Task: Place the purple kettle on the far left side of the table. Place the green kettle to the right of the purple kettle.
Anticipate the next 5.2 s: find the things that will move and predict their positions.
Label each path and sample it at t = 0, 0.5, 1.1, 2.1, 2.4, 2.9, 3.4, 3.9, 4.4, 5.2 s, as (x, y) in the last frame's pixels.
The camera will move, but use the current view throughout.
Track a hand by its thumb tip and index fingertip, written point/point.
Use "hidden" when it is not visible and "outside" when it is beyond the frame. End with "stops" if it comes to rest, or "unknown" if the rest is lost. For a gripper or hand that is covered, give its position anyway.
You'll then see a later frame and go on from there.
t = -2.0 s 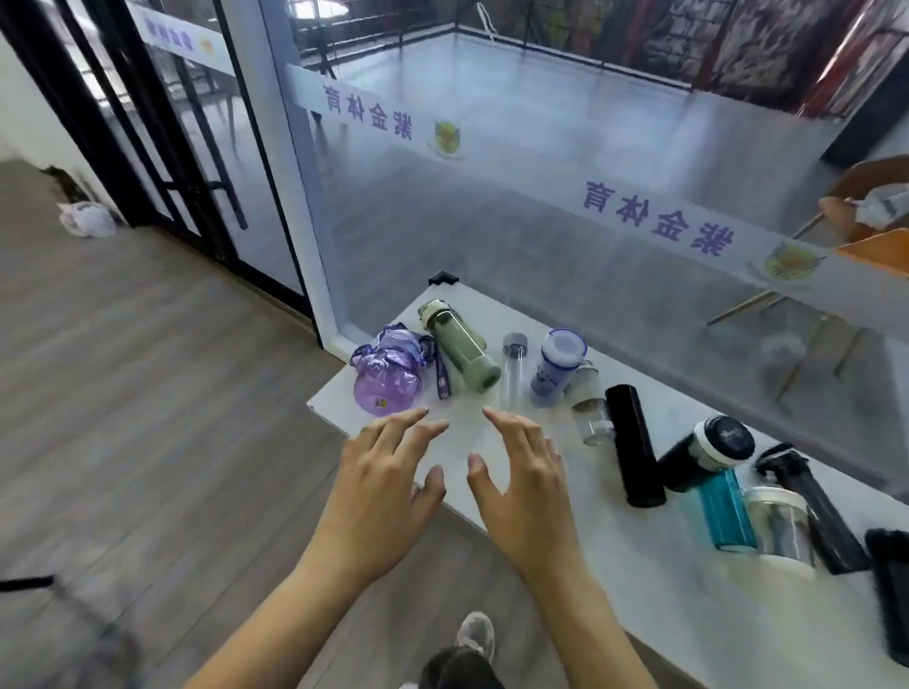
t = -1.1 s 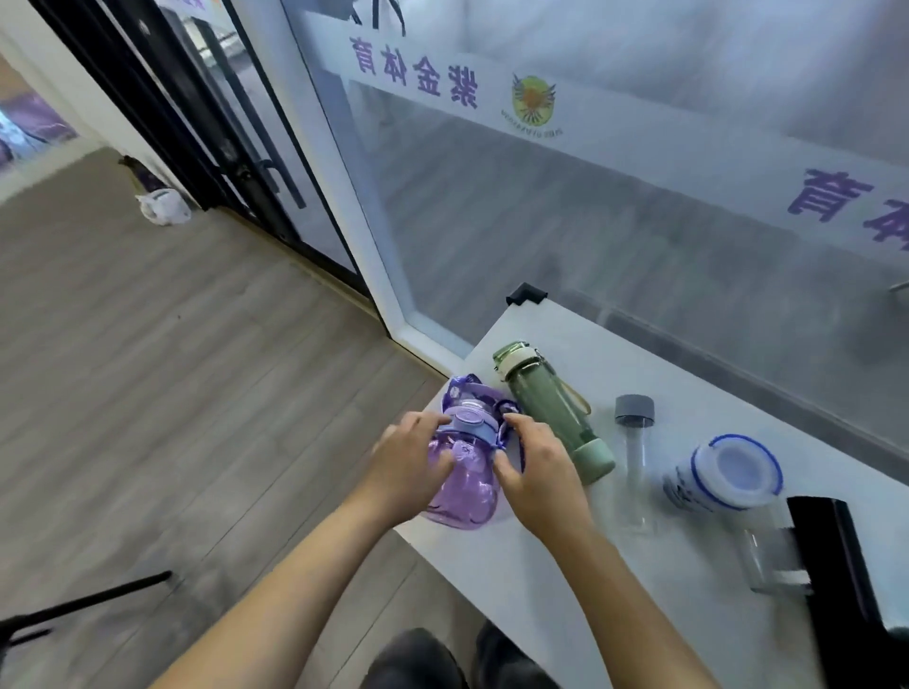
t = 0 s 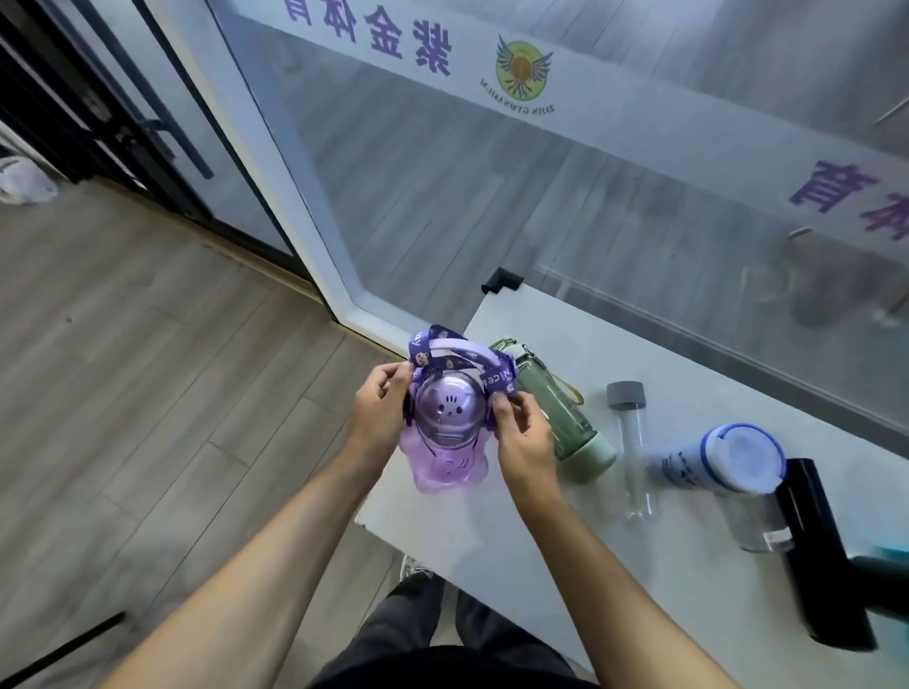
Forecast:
purple bottle with strap: (449, 419) (455, 443) (434, 436) (527, 277) (538, 284) (541, 288) stops
green bottle: (557, 409) (557, 409) (557, 409) (557, 409) (557, 409) (557, 409) (557, 409) (557, 409) (540, 398) (604, 438)
left hand: (411, 368)/(418, 376) (395, 392)/(384, 395) (405, 442)/(388, 407) (516, 259)/(503, 228) (525, 269)/(515, 241) (530, 269)/(524, 248) (534, 267)/(527, 245) (493, 367)/(497, 338) (481, 378)/(490, 341) (506, 434)/(528, 395)
right hand: (497, 399)/(493, 402) (484, 409)/(507, 409) (446, 422)/(458, 396) (576, 287)/(575, 251) (580, 293)/(583, 259) (570, 290)/(583, 262) (572, 292)/(589, 261) (528, 379)/(549, 357) (492, 390)/(527, 362) (578, 444)/(632, 412)

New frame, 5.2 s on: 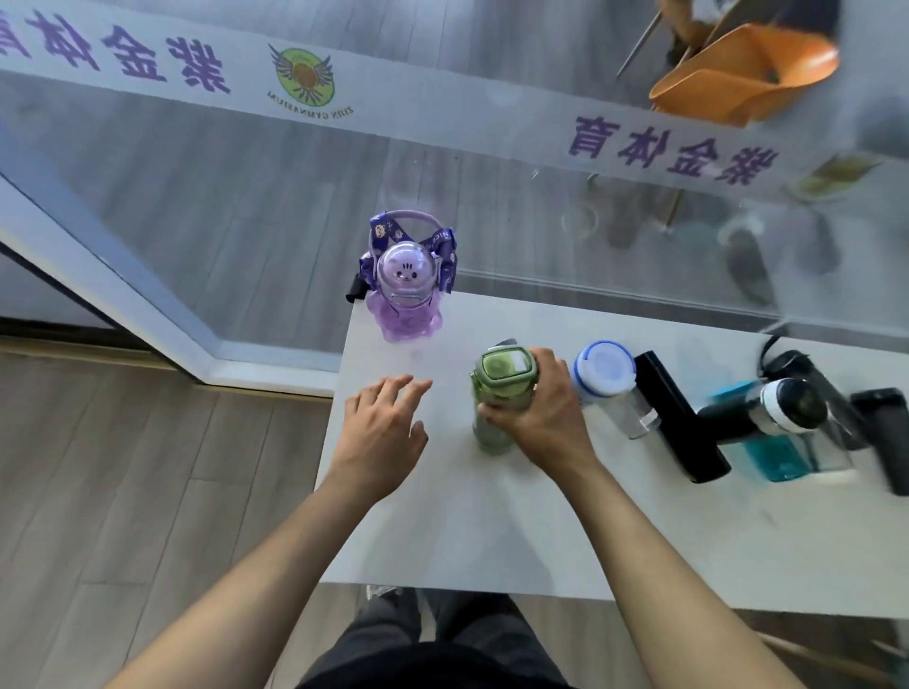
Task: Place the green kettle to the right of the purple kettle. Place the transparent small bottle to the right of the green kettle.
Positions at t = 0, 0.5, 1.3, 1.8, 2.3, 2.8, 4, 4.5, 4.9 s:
green bottle: (500, 395) (561, 289) (550, 273) (526, 280) stops
small clear bottle with gray cap: (526, 399) (526, 399) (515, 403) (485, 402) (482, 400) (532, 348) (626, 294) (612, 301) (604, 302)
left hand: (416, 426)/(423, 383) (464, 418)/(467, 377) (517, 419)/(529, 383) (480, 442)/(502, 410) (476, 443)/(505, 403) (517, 407)/(556, 367) (641, 388)/(629, 348) (630, 391)/(627, 347) (620, 330)/(612, 293)
right hand: (480, 408)/(513, 363) (536, 293)/(576, 246) (535, 284)/(560, 241) (517, 291)/(541, 246) (530, 299)/(568, 245) (570, 318)/(575, 311) (634, 294)/(647, 257) (615, 302)/(625, 264) (604, 308)/(616, 270)

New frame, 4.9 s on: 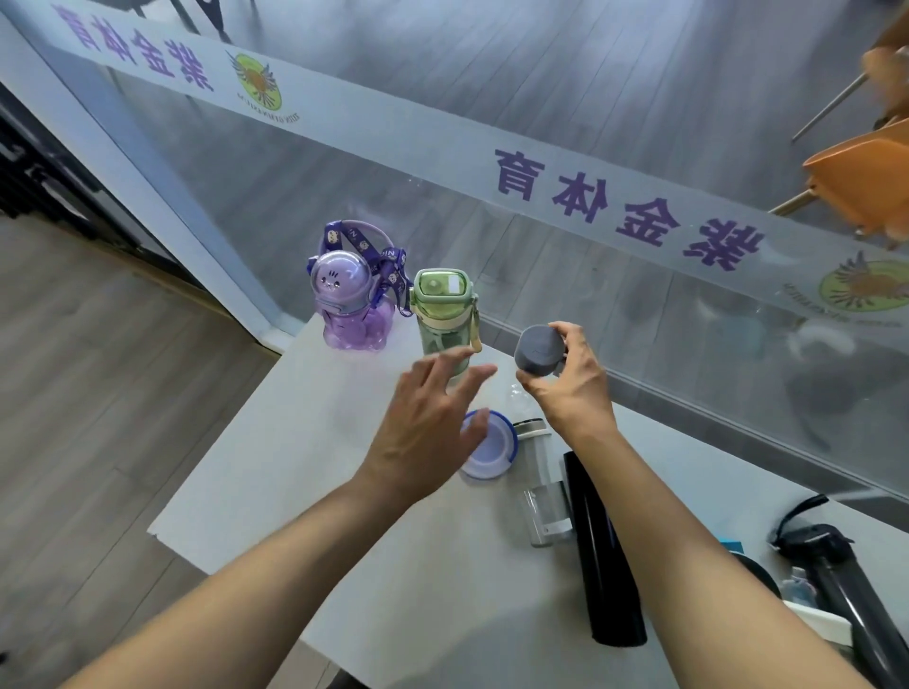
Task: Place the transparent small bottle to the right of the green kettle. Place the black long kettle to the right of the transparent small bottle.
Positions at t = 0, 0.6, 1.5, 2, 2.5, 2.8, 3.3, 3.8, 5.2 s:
small clear bottle with gray cap: (534, 369) (511, 355) (512, 354) (513, 361) stops
tall black flask: (605, 551) (605, 551) (605, 551) (605, 551) (605, 551) (605, 551) (605, 551) (605, 551) (628, 446)
clear cup with off-white sleeve and lid: (541, 483) (541, 483) (541, 483) (541, 483) (541, 483) (541, 483) (541, 483) (540, 453) (532, 514)
left hand: (481, 400)/(486, 355) (444, 330)/(462, 269) (444, 320)/(460, 260) (458, 333)/(470, 271) (528, 388)/(543, 338) (528, 419)/(540, 371) (551, 460)/(565, 407) (568, 499)/(586, 451) (558, 471)/(589, 445)
right hand: (518, 374)/(547, 335) (500, 367)/(523, 330) (501, 364)/(527, 335) (503, 374)/(538, 343) (593, 440)/(634, 403) (641, 481)/(674, 443) (634, 454)/(649, 417) (615, 446)/(622, 418) (617, 404)/(662, 377)

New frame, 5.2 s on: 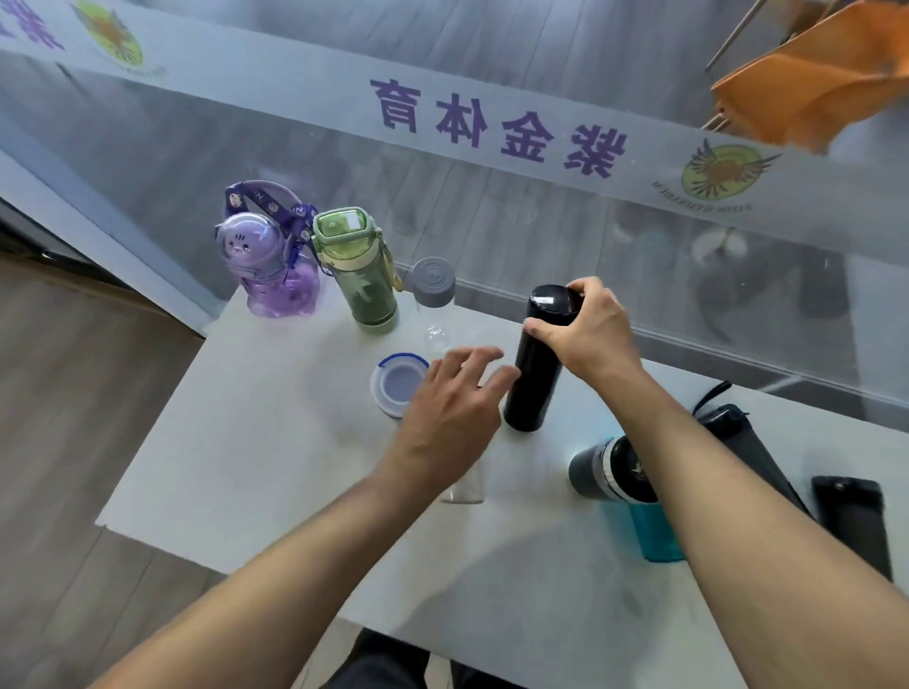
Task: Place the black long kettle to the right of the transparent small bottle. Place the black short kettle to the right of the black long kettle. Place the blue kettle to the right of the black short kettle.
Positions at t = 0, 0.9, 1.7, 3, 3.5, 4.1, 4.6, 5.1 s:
small clear bottle with gray cap: (433, 303) (448, 291) (439, 299) stops
tall black flask: (538, 358) (517, 317) stops
short black flask with silver band: (614, 470) (614, 470) (614, 470) (620, 436) (604, 352) stops
pale blue tumbler with blue handle: (401, 386) (401, 386) (401, 386) (401, 386) (401, 386) (401, 386) (412, 383) (461, 387)
left hand: (476, 389)/(501, 361) (438, 302)/(466, 265) (440, 335)/(447, 283) (552, 492)/(554, 461) (552, 479)/(547, 448) (504, 445)/(510, 407) (428, 413)/(424, 357) (485, 418)/(490, 344)
right hand: (527, 322)/(567, 292) (503, 317)/(539, 272) (519, 327)/(564, 274) (594, 452)/(630, 396) (595, 369)/(621, 310) (595, 373)/(638, 304) (593, 432)/(628, 364) (543, 458)/(571, 388)

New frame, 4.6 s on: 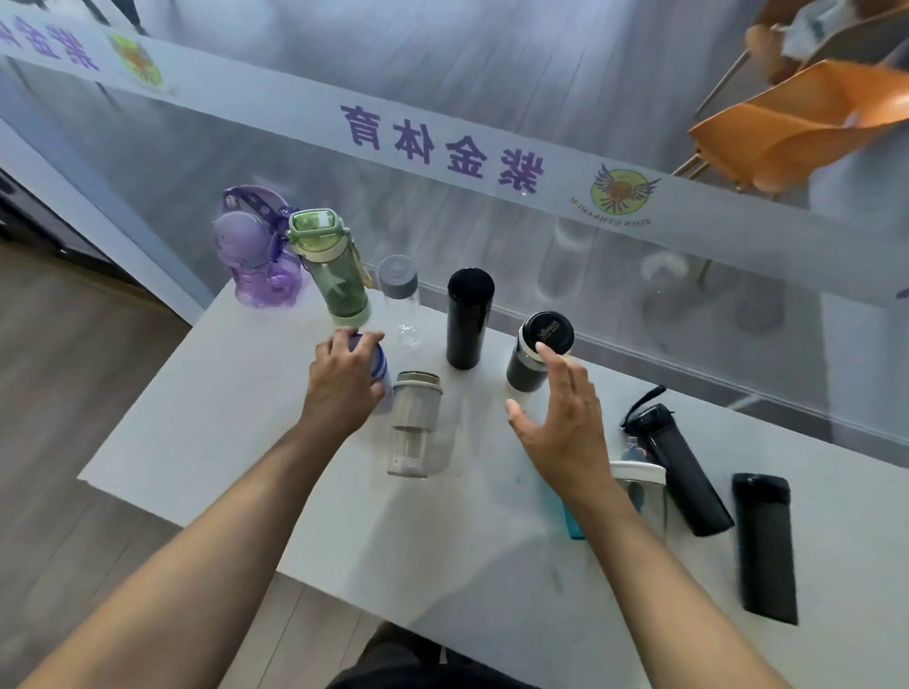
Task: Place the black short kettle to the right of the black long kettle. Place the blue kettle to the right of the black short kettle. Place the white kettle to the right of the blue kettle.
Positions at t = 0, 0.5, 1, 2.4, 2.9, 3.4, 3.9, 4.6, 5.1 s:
pale blue tumbler with blue handle: (366, 362) (391, 356) (547, 456) (613, 373) stops
clear cup with off-white sleeve and lid: (413, 422) (413, 422) (413, 422) (478, 421) (520, 438) (527, 456) (534, 467) (696, 503) (758, 419)
dark bottle with wrist strap: (679, 469) (679, 469) (679, 469) (679, 469) (660, 437) (678, 481) (686, 540) stops
left hand: (376, 387)/(377, 338) (407, 379)/(413, 316) (566, 492)/(574, 422) (494, 458)/(468, 379) (539, 474)/(518, 408) (555, 486)/(527, 427) (565, 507)/(539, 444) (694, 566)/(707, 457) (666, 420)/(684, 343)
right hand: (512, 406)/(542, 349) (459, 420)/(487, 362) (512, 486)/(563, 430) (592, 381)/(629, 351) (637, 424)/(664, 385) (681, 483)/(704, 466) (688, 540)/(719, 527) (693, 559)/(733, 470) (761, 444)/(793, 378)

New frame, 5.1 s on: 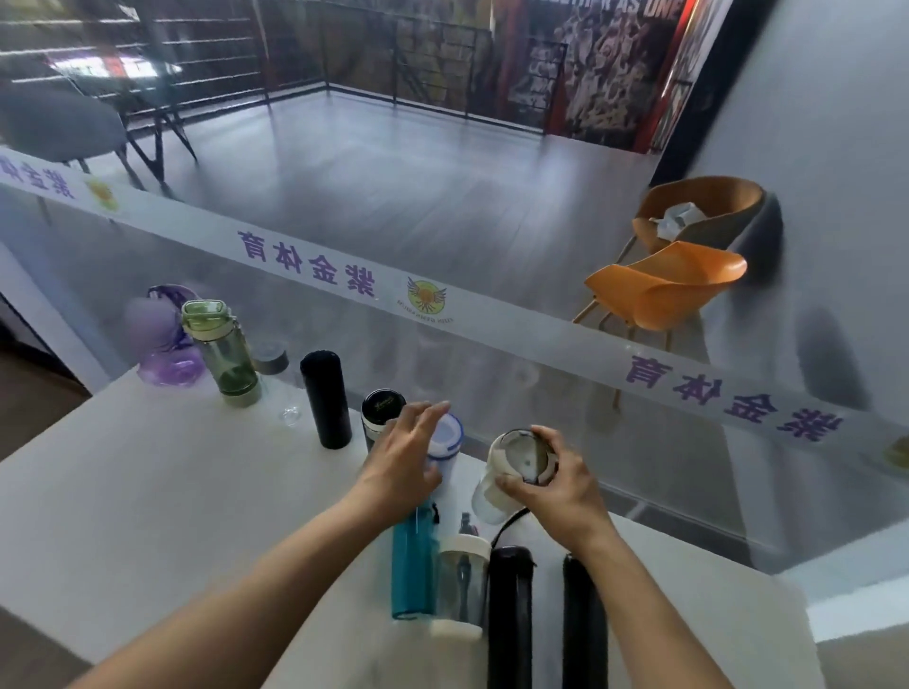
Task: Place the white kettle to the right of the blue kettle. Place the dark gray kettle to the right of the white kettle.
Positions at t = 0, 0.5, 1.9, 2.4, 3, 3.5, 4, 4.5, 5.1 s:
dark gray bottle: (584, 628) (584, 628) (584, 628) (584, 628) (584, 628) (586, 631) (591, 606) (583, 513) (582, 503)
dark bottle with wrist strap: (510, 619) (510, 619) (510, 619) (510, 619) (510, 619) (512, 632) outside stops
left hand: (434, 465)/(444, 400) (456, 460)/(463, 403) (454, 464)/(468, 416) (481, 536)/(491, 501) (538, 651)/(548, 604) (541, 616)/(549, 558) (524, 684)/(540, 624) (525, 677)/(537, 626) outside/(528, 615)
right hand: (496, 480)/(526, 430) (496, 469)/(518, 432) (494, 481)/(528, 444) (557, 549)/(576, 518) (604, 677)/(617, 640) (588, 581)/(617, 563) (579, 560)/(610, 537) (576, 524)/(602, 483) (573, 527)/(620, 474)

